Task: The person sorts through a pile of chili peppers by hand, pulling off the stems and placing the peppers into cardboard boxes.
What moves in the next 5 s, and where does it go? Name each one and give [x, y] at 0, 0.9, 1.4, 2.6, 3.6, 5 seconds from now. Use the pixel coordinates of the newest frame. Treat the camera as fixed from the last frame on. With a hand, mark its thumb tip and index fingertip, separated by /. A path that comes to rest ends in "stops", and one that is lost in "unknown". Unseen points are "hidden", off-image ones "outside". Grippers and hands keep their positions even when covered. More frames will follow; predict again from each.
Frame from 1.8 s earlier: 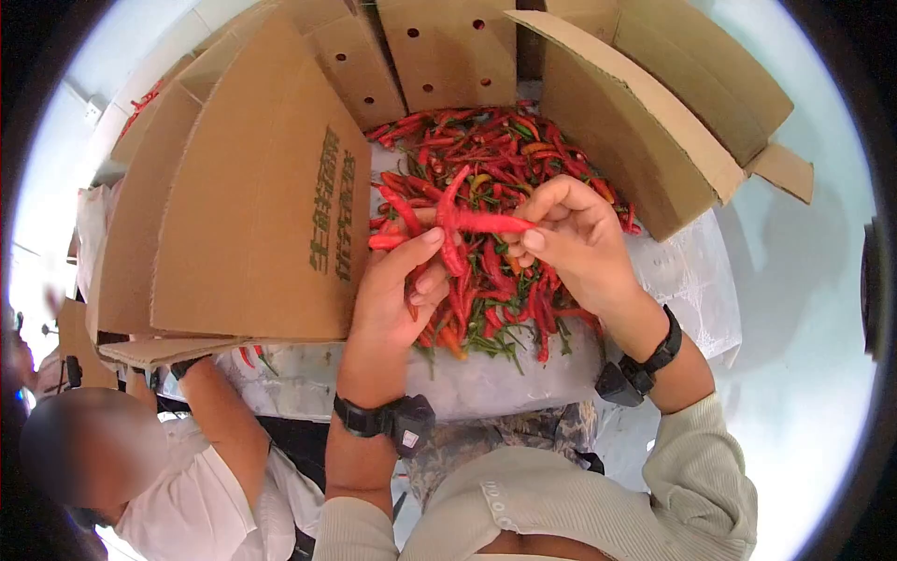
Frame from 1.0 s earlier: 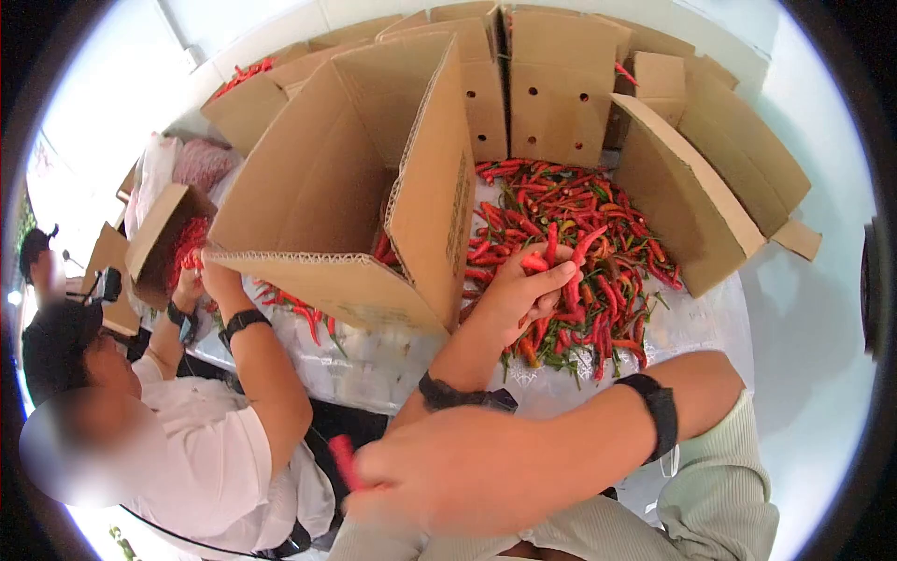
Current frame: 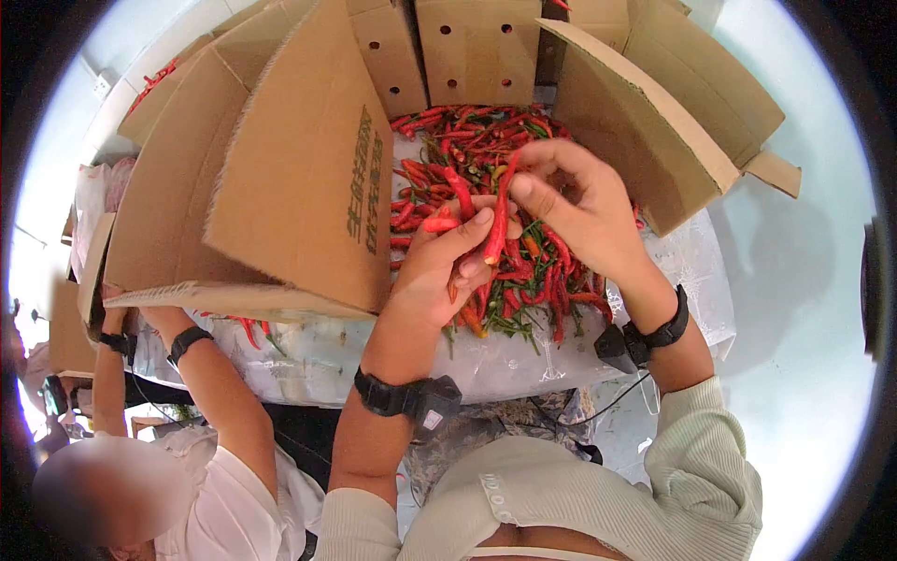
bunch of red chili peppers: [460, 217] [447, 204] [471, 211] [426, 203] [464, 202] hidden
left hand: [480, 213]/[495, 201] [449, 200]/[464, 196] [500, 208]/[493, 196] [451, 194]/[441, 184] [487, 198]/[487, 198] unknown
right hand: [522, 181]/[526, 179] [560, 181]/[564, 168] [538, 182]/[526, 189] [523, 206]/[526, 196] [520, 202]/[518, 201] [564, 158]/[550, 177]

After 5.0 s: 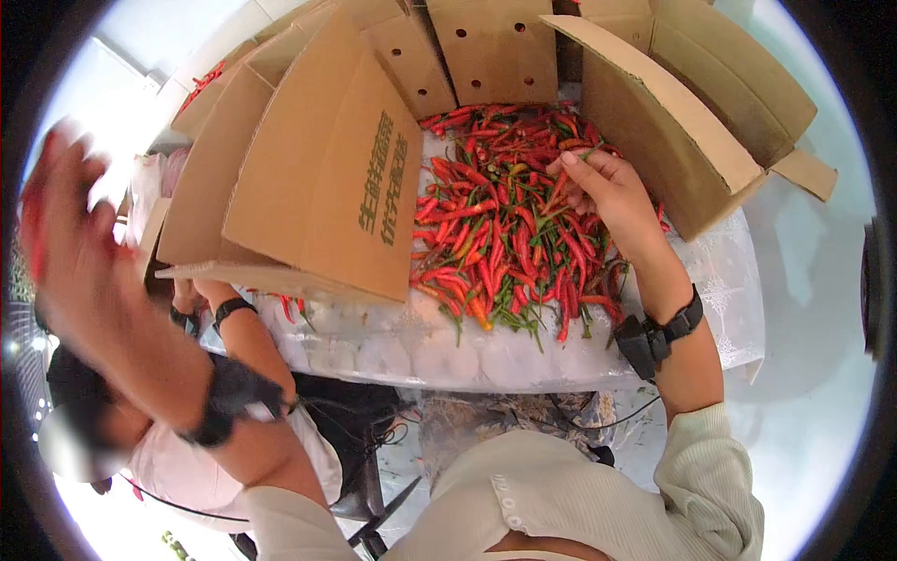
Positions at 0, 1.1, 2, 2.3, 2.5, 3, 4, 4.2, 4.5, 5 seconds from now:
small red chili pepper: [561, 180] [522, 206] [473, 186] [460, 194] [451, 192] [446, 198] [451, 207] [445, 204] [461, 207] [474, 221]
orange-red chili pepper: hidden hidden hidden hidden hidden hidden hidden hidden [559, 194] [523, 219]
left hand: [76, 156]/[72, 141] [526, 210]/[527, 202] [474, 185]/[484, 179] [472, 187]/[488, 201] [466, 178]/[489, 191] [469, 181]/[488, 191] [490, 200]/[482, 196] [479, 192]/[477, 192] [485, 192]/[502, 196] [517, 223]/[516, 214]
right hand: [564, 156]/[555, 175] [534, 197]/[545, 198] [573, 170]/[589, 160] [559, 230]/[565, 210] [548, 210]/[548, 199] [574, 250]/[587, 233] [605, 250]/[602, 229] [607, 242]/[600, 225] [579, 175]/[576, 173] [530, 212]/[533, 207]

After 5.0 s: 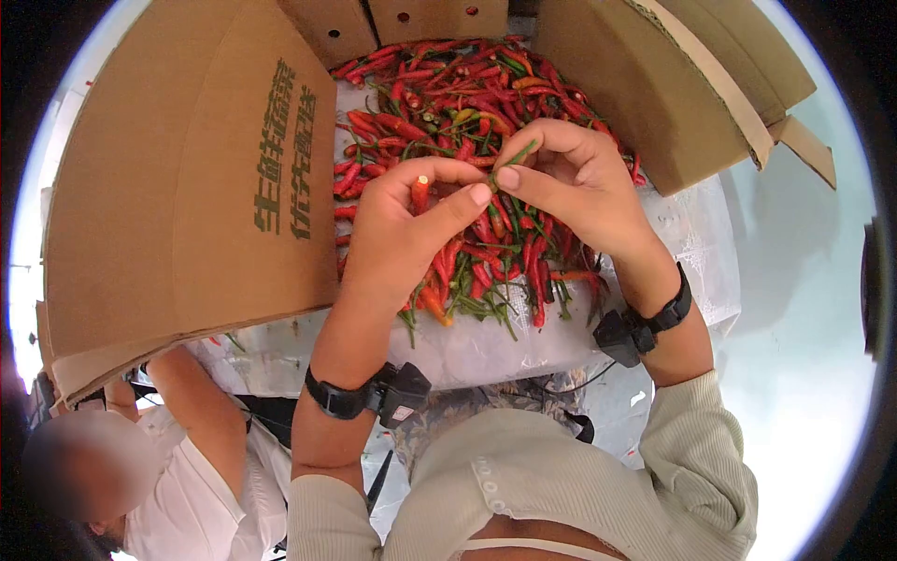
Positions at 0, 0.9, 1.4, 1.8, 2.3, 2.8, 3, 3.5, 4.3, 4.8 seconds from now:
large open cardboard box with green lettering: [189, 175] [189, 175] [189, 175] [189, 175] [189, 175] [189, 175] [189, 175] [164, 161] [150, 156] [139, 161]
pile of chili peppers: [476, 171] [476, 171] [476, 171] [469, 167] [395, 182] [439, 172] [445, 186] [467, 182] [476, 179] [479, 176]
left hand: [482, 193]/[477, 180] [443, 179]/[423, 151] [422, 164]/[377, 128] [478, 200]/[437, 146] [453, 224]/[421, 202] unknown

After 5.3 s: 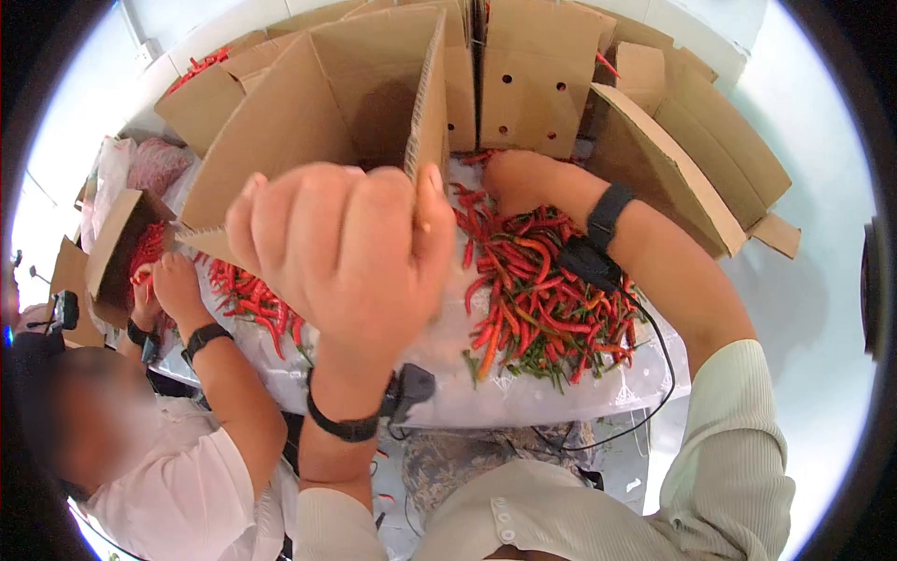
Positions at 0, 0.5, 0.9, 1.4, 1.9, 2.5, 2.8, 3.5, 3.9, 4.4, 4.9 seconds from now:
large open cardboard box with green lettering: [336, 147] [348, 176] stops
green-orange chili pepper: hidden hidden [529, 217] [513, 220] [507, 257] hidden hidden hidden hidden hidden hidden
bunch of red and orange chili peppers: hidden hidden hidden hidden [583, 190] [506, 221] [511, 222] [542, 268] [517, 282] [540, 276] [512, 245]
left hand: [411, 183]/[395, 195] [568, 282]/[571, 235] [538, 235]/[518, 201] [528, 229]/[515, 207] [524, 241]/[531, 224] [510, 215]/[508, 198] [512, 216]/[525, 202] [573, 277]/[558, 261] [533, 230]/[543, 243] [558, 257]/[553, 257] [511, 217]/[515, 215]
right hand: [504, 207]/[502, 198] [602, 254]/[597, 242] [591, 250]/[586, 225] [558, 237]/[548, 213] [596, 217]/[597, 212] [563, 254]/[572, 243] [584, 228]/[583, 225] [566, 256]/[567, 248] [596, 224]/[588, 223] [567, 254]/[569, 250] [583, 239]/[590, 231]

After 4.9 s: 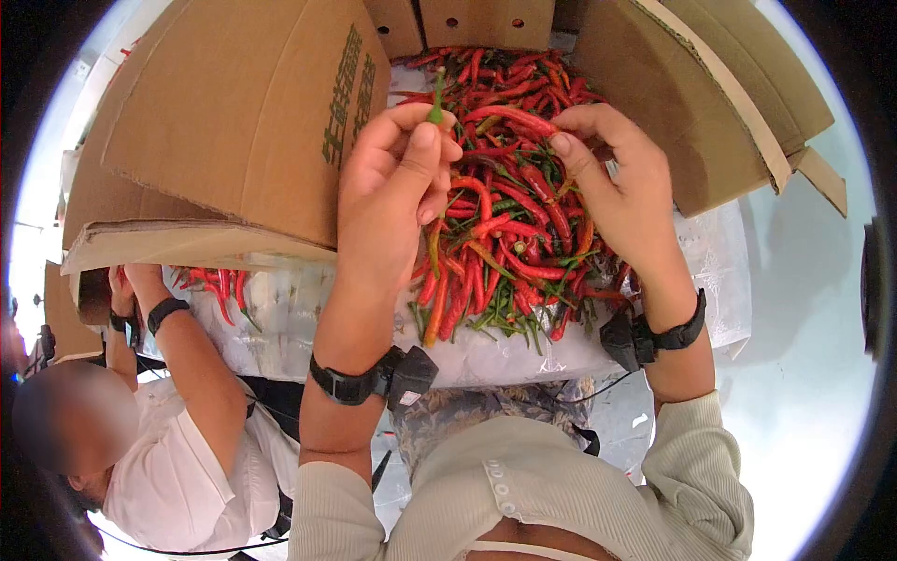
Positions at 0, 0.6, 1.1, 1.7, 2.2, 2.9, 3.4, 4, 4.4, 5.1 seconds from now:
bunch of red and orange chili peppers: [432, 161] [490, 185] [494, 186] [475, 172] [423, 150] [489, 186] [496, 185] [506, 176] [501, 171] [431, 148]
left hand: [422, 120]/[436, 118] [515, 183]/[510, 172] [514, 181]/[511, 173] [468, 143]/[481, 142] [461, 136]/[462, 146] [520, 185]/[518, 180] [526, 190]/[523, 179] [514, 170]/[530, 179] [504, 167]/[524, 182] [441, 134]/[457, 149]
right hand: [554, 145]/[564, 134] [530, 180]/[539, 171] [535, 163]/[540, 164] [579, 118]/[564, 132] [547, 172]/[564, 160] [541, 158]/[543, 160] [541, 161]/[543, 177] [559, 141]/[559, 162] [600, 127]/[597, 156] [578, 159]/[581, 142]

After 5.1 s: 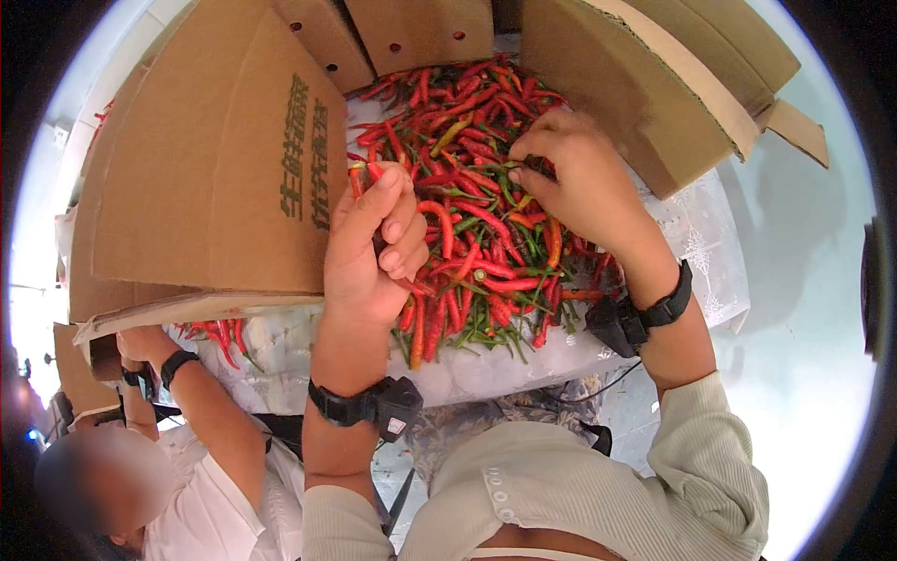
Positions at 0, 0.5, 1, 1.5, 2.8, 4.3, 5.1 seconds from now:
bunch of red and orange chili peppers: [373, 189] [408, 200] [408, 202] [357, 187] [339, 195] [410, 198] [351, 195]
left hand: [380, 174]/[398, 185] [452, 194]/[447, 184] [446, 197]/[443, 186] [372, 161]/[380, 164] [366, 173]/[364, 168] [444, 209]/[437, 193] [370, 172]/[381, 184]
right hand: [529, 165]/[530, 148] [475, 181]/[475, 165] [471, 196]/[475, 181] [541, 129]/[547, 102] [466, 188]/[471, 177] [483, 228]/[470, 188] [726, 47]/[731, 43]

